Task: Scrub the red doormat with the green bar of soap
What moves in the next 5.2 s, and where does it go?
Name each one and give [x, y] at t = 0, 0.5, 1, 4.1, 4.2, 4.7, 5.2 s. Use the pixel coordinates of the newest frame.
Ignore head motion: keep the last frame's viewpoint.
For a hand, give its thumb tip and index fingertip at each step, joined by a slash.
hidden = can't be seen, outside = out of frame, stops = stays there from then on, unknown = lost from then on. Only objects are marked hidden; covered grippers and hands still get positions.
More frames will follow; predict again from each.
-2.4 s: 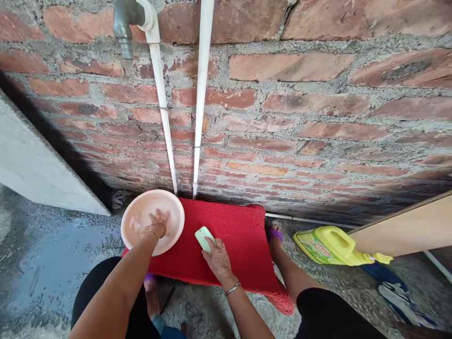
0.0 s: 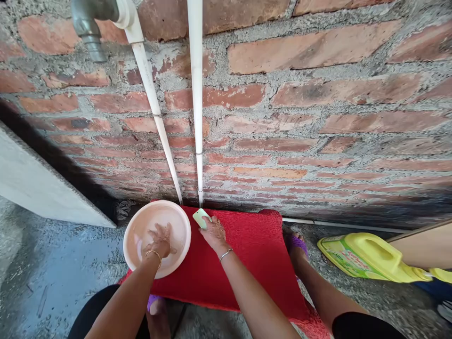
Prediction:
pale green soap bar: [203, 220] [283, 232] [201, 228] [224, 259] stops
right hand: [202, 229]/[204, 217] [270, 232]/[279, 228] [202, 239]/[201, 226] unknown

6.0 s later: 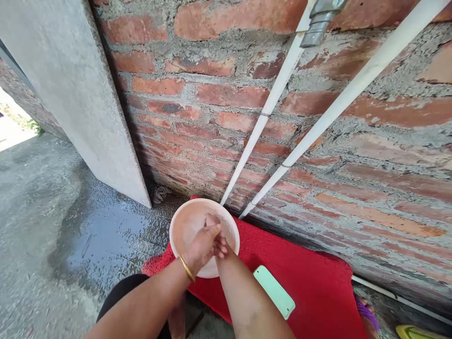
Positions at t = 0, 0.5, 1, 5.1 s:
pale green soap bar: [274, 291] [274, 291] [274, 291] outside
left hand: [222, 221]/[223, 237] [246, 262]/[251, 270] [213, 230]/[211, 222] [207, 255]/[203, 227]

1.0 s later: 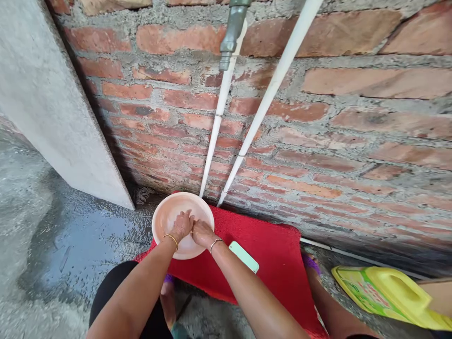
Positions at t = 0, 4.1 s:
pale green soap bar: [244, 257] [241, 302]
left hand: [192, 217]/[191, 211] [191, 242]/[186, 218]

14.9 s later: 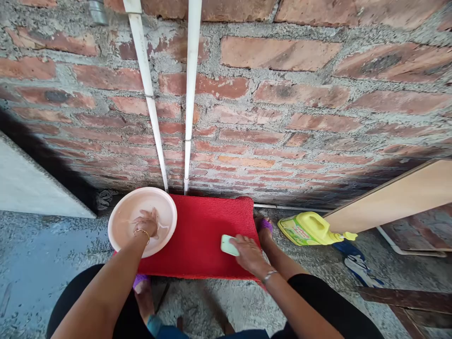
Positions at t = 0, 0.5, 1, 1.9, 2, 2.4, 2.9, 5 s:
pale green soap bar: [232, 246] [199, 260] [266, 261] [263, 280] [247, 273] [154, 269] [201, 260] [247, 227]
right hand: [241, 255]/[227, 242] [207, 270]/[196, 256] [273, 267]/[260, 257] [265, 281]/[250, 270] [253, 277]/[240, 267] [158, 281]/[153, 269] [210, 270]/[201, 258] [252, 230]/[243, 224]

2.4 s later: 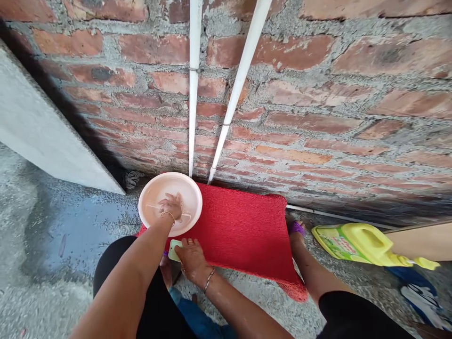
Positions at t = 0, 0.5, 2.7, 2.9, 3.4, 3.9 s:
pale green soap bar: [178, 250] [225, 251] [280, 228] [239, 204] [214, 190] [262, 202]
right hand: [182, 262]/[177, 250] [234, 264]/[225, 249] [288, 233]/[275, 224] [247, 210]/[239, 204] [219, 196]/[212, 191] [270, 206]/[261, 202]

